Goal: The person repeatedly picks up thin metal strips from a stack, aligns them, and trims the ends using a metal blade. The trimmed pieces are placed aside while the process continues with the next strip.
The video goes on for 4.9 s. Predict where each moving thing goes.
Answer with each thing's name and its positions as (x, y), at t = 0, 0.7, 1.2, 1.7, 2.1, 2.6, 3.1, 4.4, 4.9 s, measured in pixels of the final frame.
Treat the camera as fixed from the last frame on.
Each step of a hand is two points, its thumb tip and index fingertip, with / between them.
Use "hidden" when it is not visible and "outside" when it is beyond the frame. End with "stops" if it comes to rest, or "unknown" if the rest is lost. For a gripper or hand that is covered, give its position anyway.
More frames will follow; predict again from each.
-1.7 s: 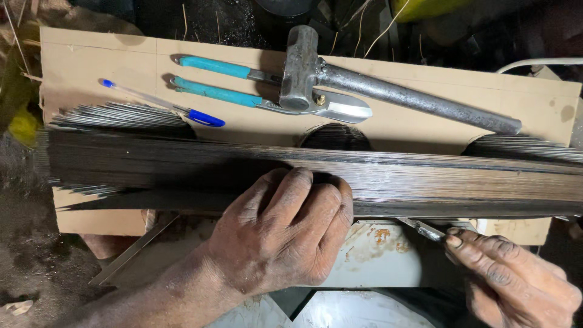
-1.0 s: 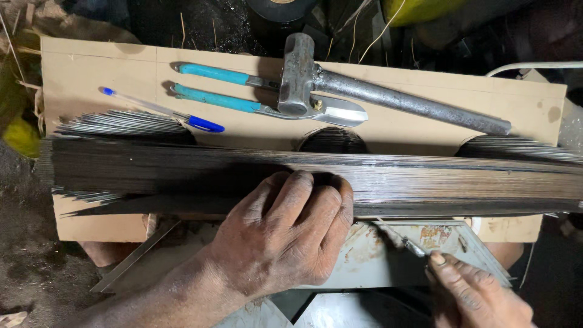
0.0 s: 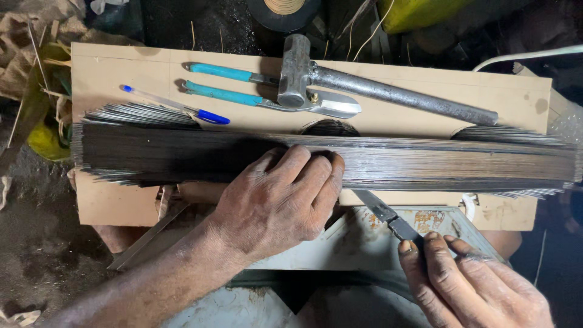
metal knife with taped handle: (394, 222) (519, 204) hidden hidden hidden hidden (529, 229) (529, 229) hidden
thin notched steel strip: (348, 186) (354, 183) (327, 178) (325, 186) (325, 192) (327, 182) hidden hidden hidden
thin notched steel strip: (323, 253) (323, 253) (323, 253) (323, 253) (323, 253) (323, 253) (323, 253) (320, 259) (309, 231)
left hand: (325, 187)/(335, 158) (313, 179)/(338, 165) (268, 182)/(275, 180) (247, 196)/(244, 197) (256, 195)/(248, 193) (253, 178)/(253, 181) (257, 191)/(260, 177) (279, 271)/(318, 227) (118, 256)/(120, 239)
right hand: (421, 262)/(407, 249) (537, 225)/(549, 218) (544, 197)/(550, 193) (508, 204)/(515, 192) (507, 203)/(513, 192) (457, 185)/(475, 188) (401, 234)/(417, 213) (363, 284)/(342, 242) (411, 236)/(385, 217)

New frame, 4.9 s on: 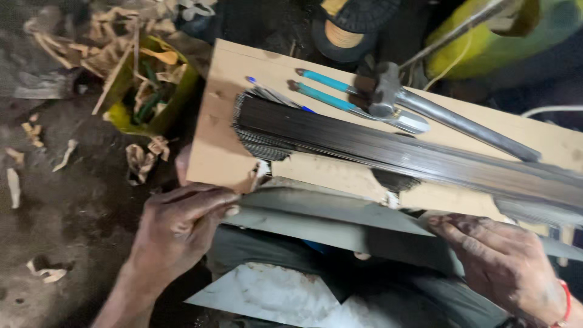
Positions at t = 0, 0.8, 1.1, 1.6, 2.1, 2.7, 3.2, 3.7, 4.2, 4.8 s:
thin notched steel strip: (383, 220) (317, 166) (306, 162) (304, 166) (294, 164) (368, 184) (376, 192) (393, 196) (440, 193) (439, 196)
left hand: (231, 210)/(236, 197) (251, 193)/(191, 130) (255, 195)/(196, 134) (254, 184)/(216, 139) (244, 177)/(212, 130) (197, 139)/(214, 139) (166, 142)/(186, 143) (212, 142)/(204, 133) (404, 184)/(409, 184) (430, 195)/(408, 196)
right hand: (459, 246)/(441, 224) (342, 182)/(344, 161) (325, 180)/(324, 154) (325, 186)/(325, 161) (332, 190)/(319, 161) (414, 212)/(425, 194) (468, 218)/(488, 200) (469, 220)/(483, 207) (533, 225)/(573, 218) (574, 288)/outside

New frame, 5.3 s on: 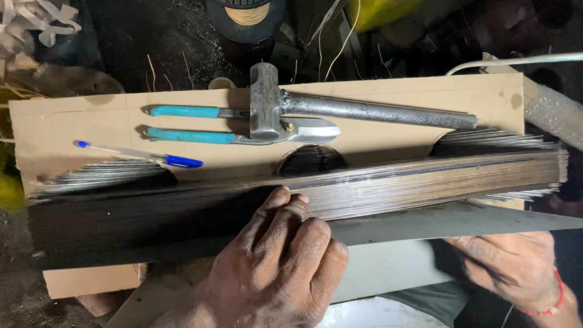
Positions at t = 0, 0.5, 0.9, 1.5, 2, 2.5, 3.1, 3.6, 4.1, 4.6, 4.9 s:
metal knife with taped handle: hidden hidden hidden hidden hidden hidden hidden (401, 256) (384, 256) (481, 254) (510, 200)
thin notched steel strip: (351, 231) (347, 236) (347, 233) (343, 233) (342, 235) (342, 236) (342, 236) (341, 233) (340, 229) (340, 223) (337, 217)
left hand: (335, 249)/(320, 243) (319, 240)/(309, 249) (324, 245)/(314, 241) (326, 245)/(315, 243) (317, 238)/(310, 244) (316, 240)/(308, 244) (316, 236)/(309, 242) (325, 248)/(310, 244) (327, 249)/(318, 237) (323, 228)/(315, 227) (310, 223)/(309, 217)
right hand: (465, 248)/(449, 230) (450, 238)/(434, 228) (431, 273)/(426, 254) (433, 279)/(418, 240) (475, 259)/(447, 232) (461, 255)/(435, 228) (456, 254)/(440, 234) (423, 288)/(408, 263) (390, 283)/(394, 277) (506, 270)/(498, 249) (516, 214)/(526, 205)

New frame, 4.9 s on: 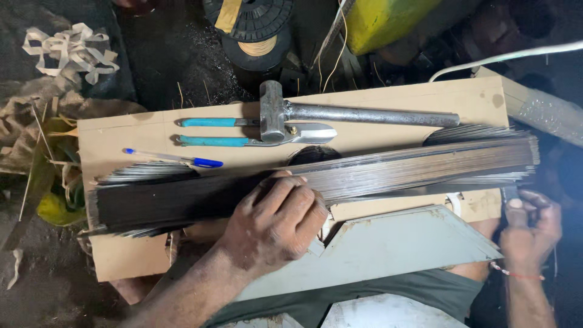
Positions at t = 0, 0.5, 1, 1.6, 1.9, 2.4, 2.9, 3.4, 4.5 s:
thin notched steel strip: (335, 201) (319, 200) (318, 207) (314, 212) (319, 201) (319, 207) hidden hidden hidden
left hand: (312, 208)/(311, 203) (139, 233)/(126, 230) (166, 239)/(150, 235) (187, 243)/(162, 235) (195, 224)/(162, 231) (166, 236)/(161, 240) (237, 250)/(225, 234) (299, 285)/(310, 246) (269, 284)/(261, 222)
right hand: (518, 207)/(526, 198) (422, 202)/(420, 196) (428, 203)/(416, 194) (427, 211)/(424, 195) (429, 197)/(429, 189) (440, 194)/(439, 190) (357, 280)/(335, 228) (358, 283)/(332, 233) (364, 275)/(350, 209)

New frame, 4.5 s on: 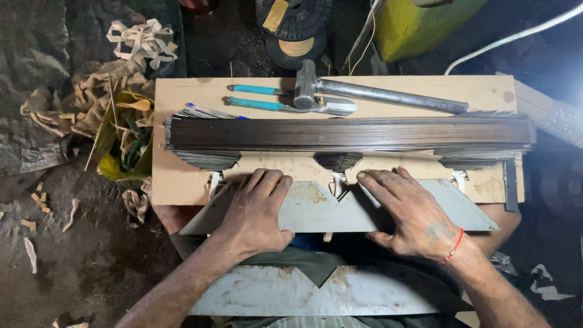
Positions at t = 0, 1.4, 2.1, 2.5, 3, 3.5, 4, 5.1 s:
thin notched steel strip: (337, 217) (331, 235) (334, 266) (321, 258) (317, 189) (450, 163) (465, 167) (494, 162)
left hand: (286, 234)/(286, 180) (277, 245)/(276, 206) (286, 248)/(284, 239) (266, 263)/(270, 243) (355, 203)/(385, 180) (423, 194)/(460, 150) (463, 165)/(476, 151) (487, 175)/(518, 146)
right hand: (371, 237)/(363, 175) (368, 250)/(356, 210) (365, 257)/(355, 248) (427, 275)/(408, 246) (485, 208)/(485, 200) (472, 180)/(488, 168) (473, 186)/(491, 176) (478, 188)/(492, 177)

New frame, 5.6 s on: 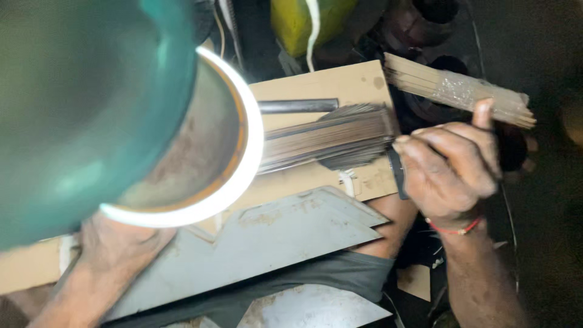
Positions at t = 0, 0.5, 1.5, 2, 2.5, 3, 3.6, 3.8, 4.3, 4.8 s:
metal knife with taped handle: (397, 171) (397, 171) (397, 171) (362, 188) (326, 205) (305, 201) (386, 217) (364, 198) (330, 195) (332, 204)
thin notched steel strip: (273, 170) (224, 179) (202, 189) (200, 192) (197, 193) (188, 192) (168, 193) (208, 190) (210, 197) (214, 203)
left hand: (190, 183)/(182, 170) (173, 185)/(166, 194) (188, 192)/(173, 202) (187, 195)/(171, 206) (185, 194)/(169, 211) (175, 200)/(161, 208) (167, 207)/(157, 197) (155, 208)/(150, 198) (144, 223)/(145, 216) (143, 221)/(141, 218)
right hand: (406, 142)/(402, 138) (422, 147)/(421, 145) (427, 166)/(441, 162) (442, 194)/(444, 180) (361, 213)/(338, 200) (340, 215)/(322, 204) (379, 185)/(400, 183) (381, 165)/(387, 145) (348, 170)/(357, 159) (346, 171)/(357, 160)

